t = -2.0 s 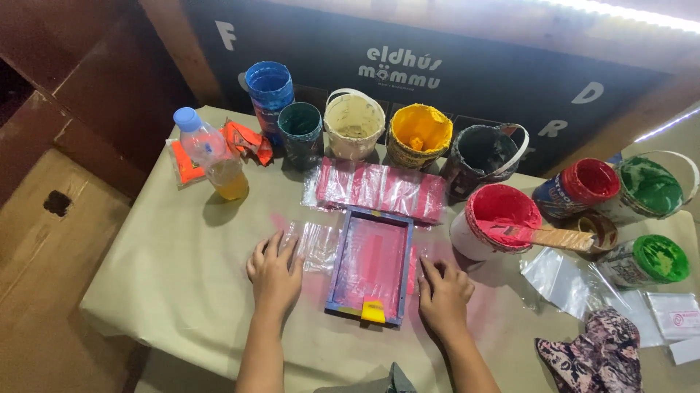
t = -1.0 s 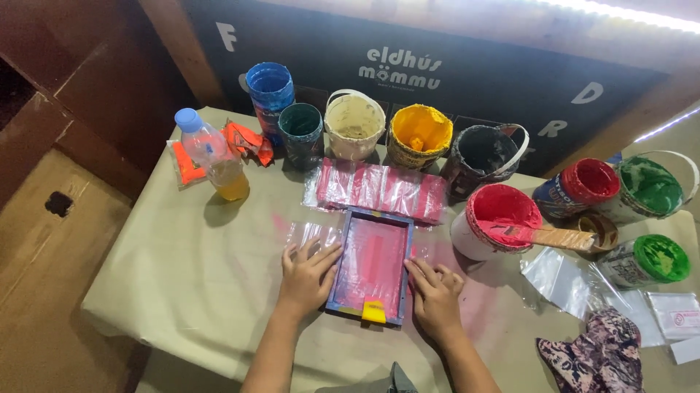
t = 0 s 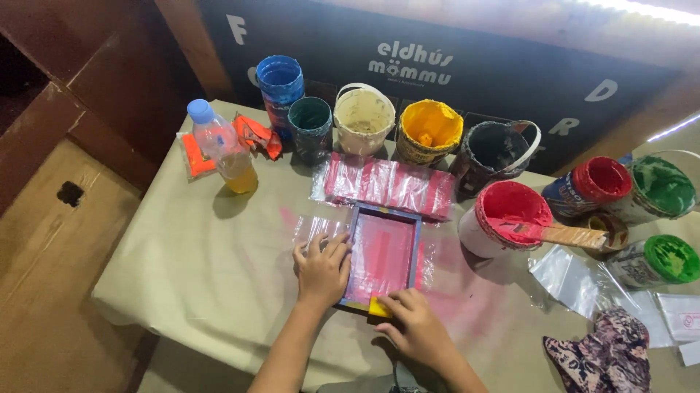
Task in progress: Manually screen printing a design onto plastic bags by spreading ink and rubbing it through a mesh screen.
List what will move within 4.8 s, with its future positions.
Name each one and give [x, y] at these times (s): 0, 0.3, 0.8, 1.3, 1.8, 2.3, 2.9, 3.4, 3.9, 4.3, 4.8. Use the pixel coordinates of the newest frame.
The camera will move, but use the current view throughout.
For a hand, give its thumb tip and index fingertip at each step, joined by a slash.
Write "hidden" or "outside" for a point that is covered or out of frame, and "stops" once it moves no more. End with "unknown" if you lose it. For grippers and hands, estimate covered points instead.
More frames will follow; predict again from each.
small yellow squeegee: [381, 308] [383, 290] [385, 236] [386, 273] [384, 255] [399, 242] [390, 291] [384, 252] [377, 283] [399, 223] [382, 292]
left hand: [348, 257]/[350, 247] [348, 257]/[353, 246] [348, 256]/[350, 249] [348, 256]/[350, 250] [347, 256]/[351, 246] [348, 257]/[352, 234] [349, 258]/[352, 233] [349, 257]/[353, 236] [349, 256]/[352, 246] [348, 255]/[352, 242] [348, 254]/[351, 233]
right hand: [375, 326]/[380, 298] [382, 293]/[380, 296] [386, 241]/[384, 234] [388, 278]/[383, 277] [382, 263]/[379, 253] [406, 249]/[400, 244] [388, 296]/[388, 296] [382, 257]/[384, 257] [378, 290]/[375, 280] [404, 226]/[401, 222] [392, 299]/[382, 289]

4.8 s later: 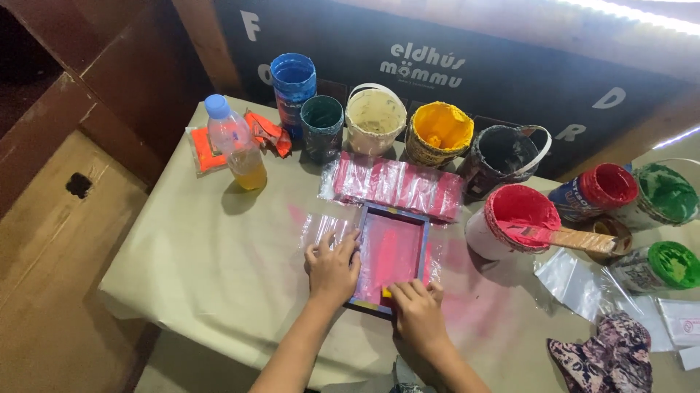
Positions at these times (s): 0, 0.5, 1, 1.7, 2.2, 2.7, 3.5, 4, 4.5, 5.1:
small yellow squeegee: [387, 293] [398, 219] [380, 292] [378, 254] [382, 238] [367, 274] [385, 249] [399, 247] [391, 274] [412, 225]
left hand: [356, 254]/[360, 233] [359, 243]/[359, 234] [360, 241]/[363, 233] [360, 239]/[363, 225] [346, 244]/[364, 228] [354, 242]/[363, 222] [360, 238]/[364, 221] stops
right hand: [399, 299]/[389, 289] [407, 224]/[399, 219] [390, 300]/[382, 288] [382, 262]/[375, 253] [385, 246]/[380, 240] [365, 281]/[364, 270] [384, 255]/[382, 254] [405, 252]/[401, 251] [392, 282]/[389, 272] [416, 230]/[414, 226]

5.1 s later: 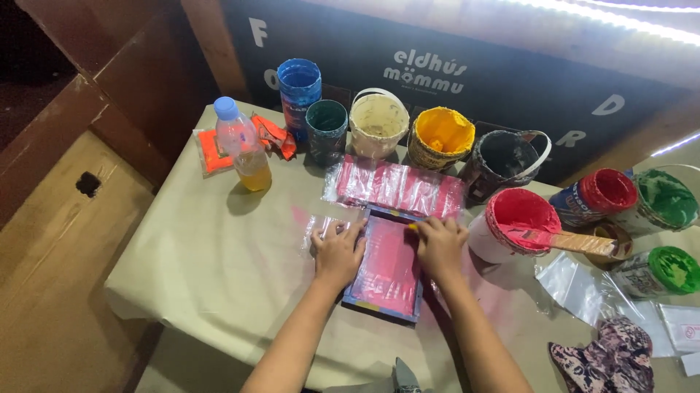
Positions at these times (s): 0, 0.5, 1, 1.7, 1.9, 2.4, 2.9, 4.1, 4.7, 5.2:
small yellow squeegee: [413, 227] [402, 286] [378, 285] [385, 279] [389, 292] [402, 243] [402, 258] [389, 245] [391, 226] [375, 292]
right hand: [418, 232]/[416, 228] [405, 296]/[403, 287] [378, 294]/[377, 293] [389, 286]/[385, 275] [397, 299]/[391, 294] [408, 249]/[401, 243] [404, 263]/[399, 262] [391, 254]/[385, 250] [396, 232]/[391, 227] [380, 299]/[373, 292]

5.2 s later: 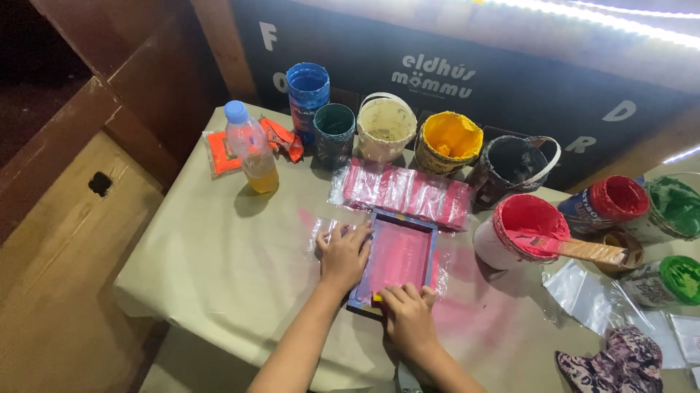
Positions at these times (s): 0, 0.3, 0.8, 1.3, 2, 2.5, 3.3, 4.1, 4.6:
small yellow squeegee: [378, 297] [404, 238] [392, 293] [418, 228] [407, 262] [390, 298] [397, 288] [392, 289] [404, 230]
right hand: [383, 304]/[377, 297] [410, 246]/[406, 245] [402, 305]/[391, 292] [426, 235]/[419, 230] [409, 266]/[408, 263] [394, 305]/[390, 297] [407, 297]/[400, 287] [407, 303]/[393, 288] [408, 235]/[404, 231]

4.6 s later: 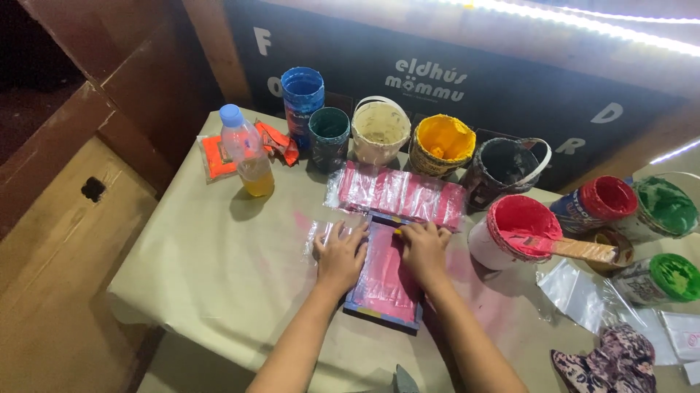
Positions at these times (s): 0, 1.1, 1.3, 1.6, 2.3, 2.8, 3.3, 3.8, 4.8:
small yellow squeegee: [399, 231] [392, 277] [390, 305] [409, 245] [400, 303] [380, 297] [384, 273] [388, 280] [393, 299]
right hand: [403, 236]/[399, 233] [394, 285]/[391, 274] [398, 313]/[389, 303] [417, 251]/[409, 244] [411, 318]/[402, 305] [382, 303]/[381, 307] [386, 273]/[384, 274] [392, 289]/[388, 279] [405, 308]/[393, 298]

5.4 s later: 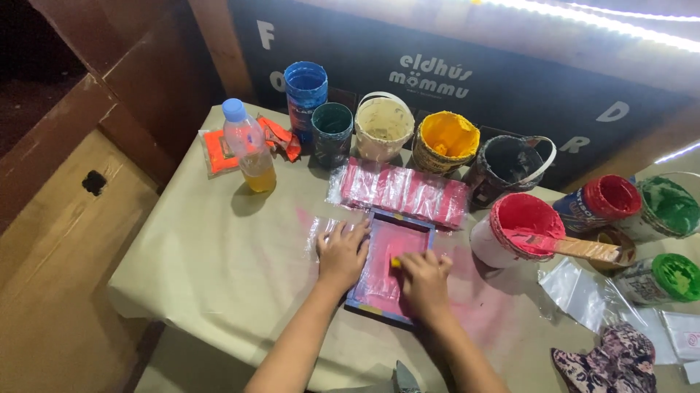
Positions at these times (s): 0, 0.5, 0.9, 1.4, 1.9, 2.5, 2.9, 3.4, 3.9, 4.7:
small yellow squeegee: [397, 263] [402, 243] [383, 278] [412, 226] [394, 294] [403, 282] [403, 260] [388, 298] [407, 246] [394, 269]
right hand: [395, 269]/[393, 262] [404, 247]/[401, 244] [389, 284]/[383, 276] [416, 231]/[415, 228] [409, 305]/[395, 294] [408, 289]/[403, 281] [407, 265]/[404, 261] [393, 305]/[389, 299] [414, 255]/[407, 245] [401, 276]/[393, 269]

